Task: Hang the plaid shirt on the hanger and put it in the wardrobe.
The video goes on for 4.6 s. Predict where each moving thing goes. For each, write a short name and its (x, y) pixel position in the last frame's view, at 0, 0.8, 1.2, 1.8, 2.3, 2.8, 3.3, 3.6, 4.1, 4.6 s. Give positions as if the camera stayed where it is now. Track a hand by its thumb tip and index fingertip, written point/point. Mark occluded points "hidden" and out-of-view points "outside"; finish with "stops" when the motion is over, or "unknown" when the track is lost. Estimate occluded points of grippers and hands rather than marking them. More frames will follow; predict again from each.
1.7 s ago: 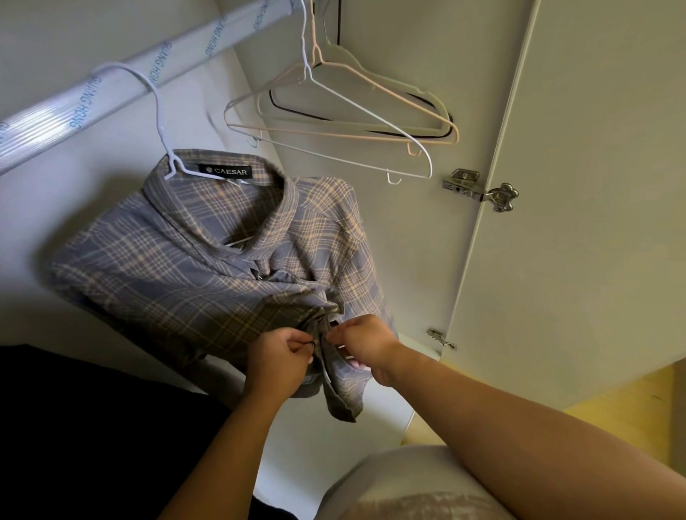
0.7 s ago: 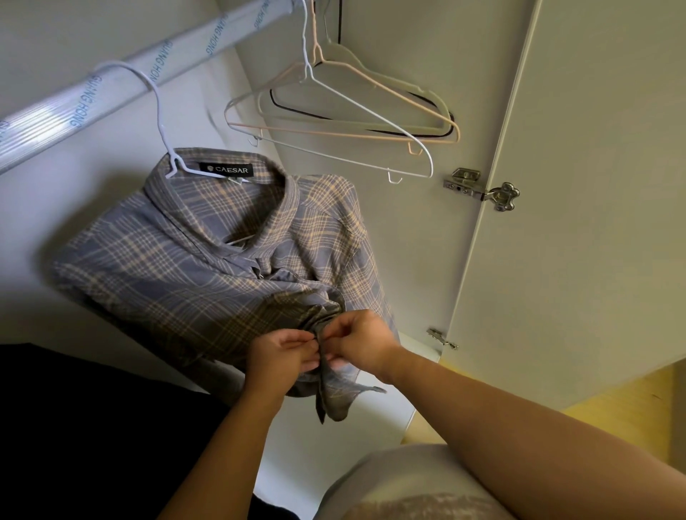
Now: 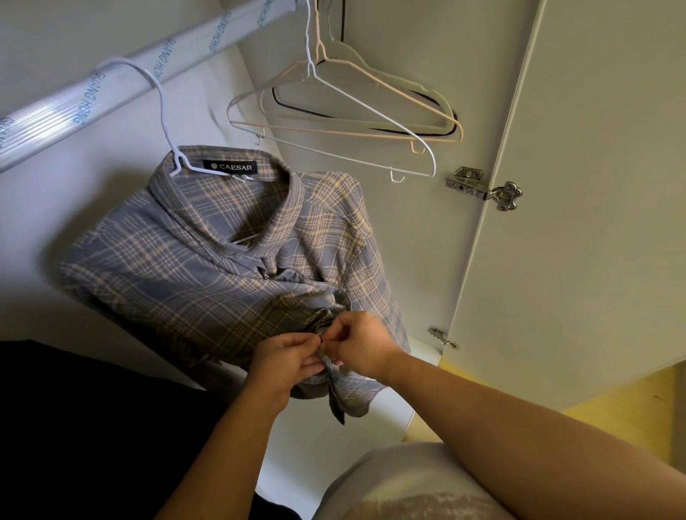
grey plaid shirt: (245, 270) (245, 270) (244, 270) (244, 270) (245, 271) (246, 273) (247, 276) (254, 274) (290, 275) (310, 280)
left hand: (318, 341)/(323, 338) (314, 338)/(319, 337) (313, 341)/(320, 338) (323, 350)/(324, 339) (293, 329)/(296, 323) (323, 369)/(310, 348) (311, 369)/(314, 377) (298, 347)/(301, 360) (288, 191)/(262, 177) (311, 190)/(312, 173)
right hand: (324, 346)/(326, 344) (331, 337)/(325, 338) (330, 339)/(324, 341) (345, 321)/(340, 337) (314, 380)/(320, 356) (339, 340)/(331, 341) (347, 375)/(356, 373) (351, 346)/(352, 345) (359, 228)/(362, 217) (368, 236)/(380, 217)

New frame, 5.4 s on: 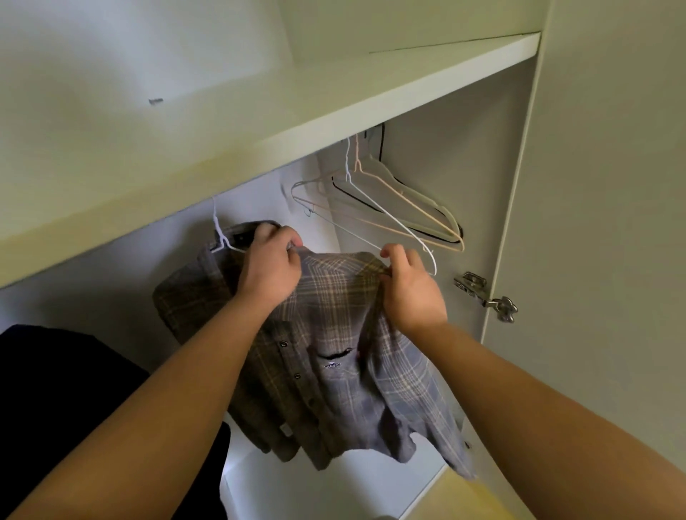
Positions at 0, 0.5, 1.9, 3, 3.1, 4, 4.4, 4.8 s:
grey plaid shirt: (313, 343) (312, 336) (309, 341) (298, 346) (296, 349) (261, 341) (266, 354) (263, 351)
pale blue wire hanger: (223, 240) (224, 242) (228, 239) (226, 243) (226, 243) (231, 235) (239, 235) (244, 233)
left hand: (290, 252)/(299, 246) (279, 251)/(296, 242) (289, 273)/(279, 258) (319, 264)/(320, 263) (305, 262)/(303, 256) (176, 279)/(152, 254) (183, 273)/(174, 240) (196, 282)/(181, 255)
right hand: (388, 276)/(383, 256) (388, 255)/(378, 258) (353, 276)/(350, 273) (346, 273)/(347, 272) (349, 270)/(349, 270) (241, 284)/(236, 261) (216, 317)/(211, 288) (190, 297)/(213, 263)

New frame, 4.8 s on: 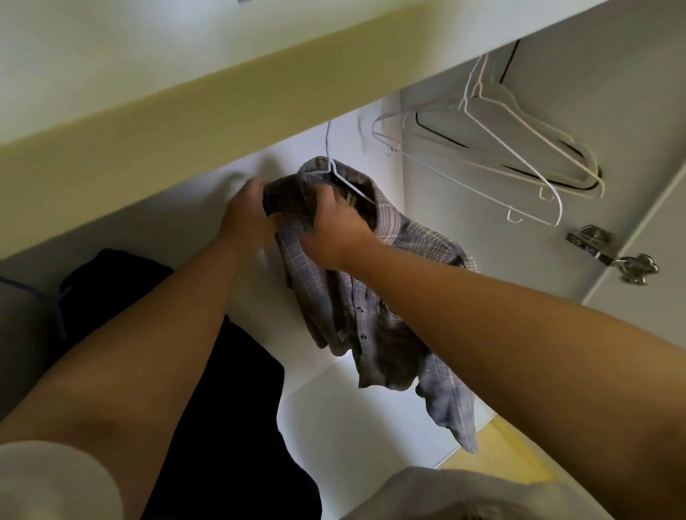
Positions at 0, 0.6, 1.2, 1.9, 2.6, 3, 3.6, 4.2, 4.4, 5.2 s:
grey plaid shirt: (359, 295) (359, 291) (360, 302) (358, 280) (341, 290) (357, 290) (378, 288) (370, 287) (368, 289) (375, 293)
pale blue wire hanger: (332, 168) (338, 173) (342, 172) (347, 173) (346, 171) (350, 173) (341, 169) (338, 173) (336, 175) (331, 175)
left hand: (287, 217)/(270, 187) (263, 257)/(265, 241) (261, 292)/(265, 273) (265, 264)/(261, 252) (235, 231)/(244, 260) (260, 236)/(269, 244) (284, 219)/(291, 210) (309, 194)/(305, 198) (283, 212)/(293, 197) (289, 202)/(291, 192)
right hand: (296, 229)/(315, 195) (300, 238)/(305, 226) (295, 233)/(304, 231) (274, 192)/(280, 188) (290, 203)/(306, 210) (288, 206)/(308, 212) (381, 182)/(391, 146) (374, 169)/(384, 192) (382, 168)/(391, 190) (414, 211)/(424, 211)

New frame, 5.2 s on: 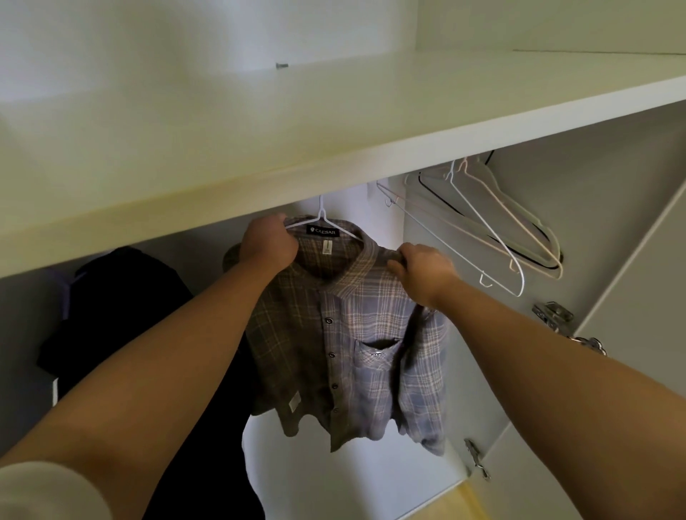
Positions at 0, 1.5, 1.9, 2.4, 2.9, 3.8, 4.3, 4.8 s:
grey plaid shirt: (343, 327) (371, 325) (371, 331) (361, 333) (363, 332) (350, 348) (353, 364) (332, 358)
left hand: (282, 234)/(287, 225) (391, 264)/(386, 258) (404, 247)/(401, 250) (403, 253)/(401, 249) (400, 267)/(406, 265) (373, 285)/(377, 267) (344, 299)/(331, 300) (284, 306)/(282, 339)
right hand: (390, 261)/(400, 261) (457, 274)/(446, 260) (456, 276)/(445, 268) (437, 265)/(436, 274) (415, 268)/(416, 294) (370, 361)/(363, 357) (337, 328)/(336, 328) (310, 287)/(307, 307)

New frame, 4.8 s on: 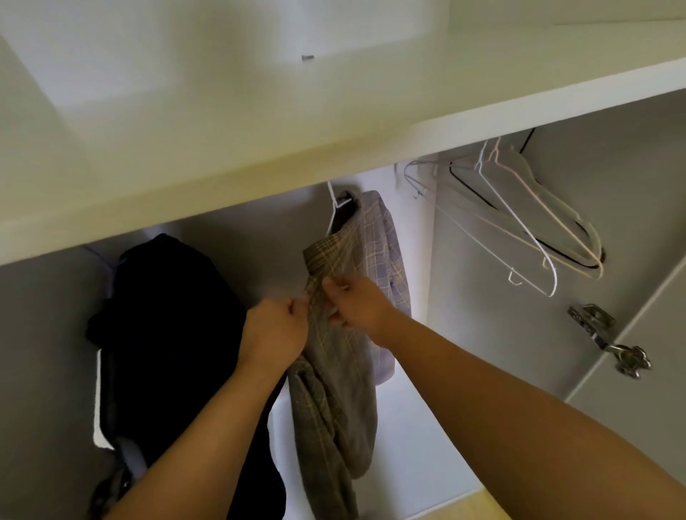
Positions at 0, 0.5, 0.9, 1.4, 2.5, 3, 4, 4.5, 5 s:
grey plaid shirt: (343, 348) (334, 344) (340, 337) (342, 348) (377, 338) (368, 320) (340, 326) stops
left hand: (298, 295)/(295, 327) (289, 314)/(280, 318) (281, 333)/(282, 347) (290, 341)/(278, 348) (302, 249)/(306, 254) (293, 228)/(296, 229) (293, 223)/(298, 229) (268, 251)/(265, 236) (247, 260)/(258, 255)
right hand: (323, 278)/(321, 298) (299, 295)/(301, 302) (303, 294)/(305, 293) (306, 297)/(306, 306) (374, 274)/(379, 269) (414, 265)/(415, 243) (388, 238)/(394, 241) (393, 253)/(398, 249) (429, 269)/(421, 251)

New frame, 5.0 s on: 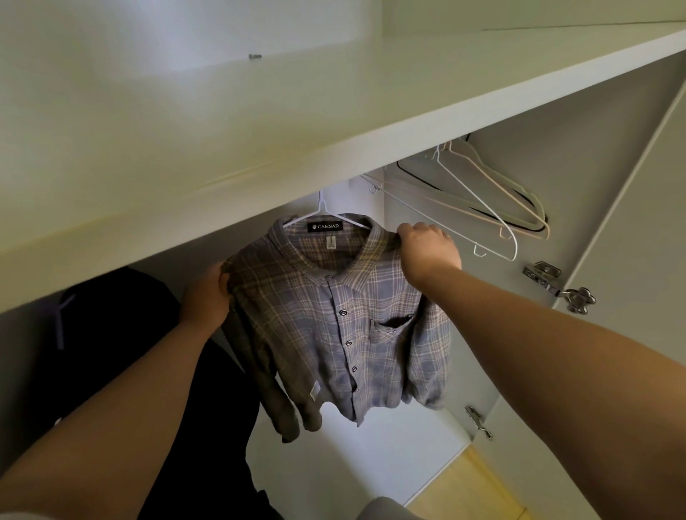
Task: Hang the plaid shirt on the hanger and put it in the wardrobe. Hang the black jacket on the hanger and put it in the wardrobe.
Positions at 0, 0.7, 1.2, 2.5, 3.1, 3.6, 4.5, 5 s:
grey plaid shirt: (338, 322) (340, 323) (334, 325) (264, 302) (264, 302) (264, 302) hidden hidden
pale blue wire hanger: (323, 210) (307, 215) (316, 225) (194, 265) hidden hidden hidden hidden
white wire hanger: (450, 205) (450, 205) (450, 205) (450, 205) (454, 203) (443, 200) outside hidden
left hand: (222, 276)/(231, 269) (217, 292)/(227, 282) (306, 199)/(297, 204) (416, 230)/(425, 235) (479, 187)/(477, 189) (470, 173)/(472, 171) outside unknown
right hand: (421, 251)/(408, 236) (408, 246)/(384, 240) (361, 258)/(366, 261) (473, 250)/(480, 241) (514, 248)/(523, 233) (522, 229)/(530, 210) outside unknown

